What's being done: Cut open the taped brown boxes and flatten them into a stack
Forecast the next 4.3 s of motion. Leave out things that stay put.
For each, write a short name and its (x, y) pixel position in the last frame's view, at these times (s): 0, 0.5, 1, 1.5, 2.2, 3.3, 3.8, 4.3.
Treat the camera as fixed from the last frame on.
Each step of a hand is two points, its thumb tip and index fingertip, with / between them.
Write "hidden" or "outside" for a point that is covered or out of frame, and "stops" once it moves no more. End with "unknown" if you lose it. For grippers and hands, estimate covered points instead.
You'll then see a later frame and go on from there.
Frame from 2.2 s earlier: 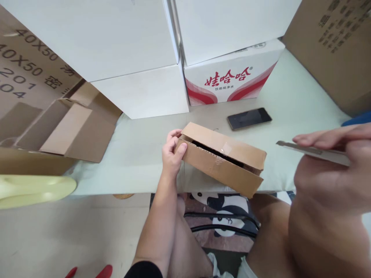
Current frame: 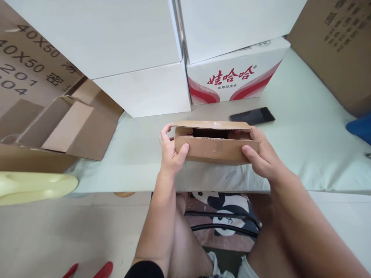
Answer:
left hand: (187, 145)/(181, 131) (186, 145)/(184, 139) (188, 144)/(184, 138) (187, 142)/(183, 133) (186, 142)/(184, 137) (186, 141)/(185, 136) (181, 149)/(187, 142) (187, 152)/(190, 142)
right hand: (239, 145)/(234, 133) (244, 146)/(230, 137) (244, 144)/(231, 139) (242, 144)/(235, 132) (242, 145)/(235, 133) (241, 144)/(235, 133) (247, 149)/(232, 146) (251, 147)/(237, 144)

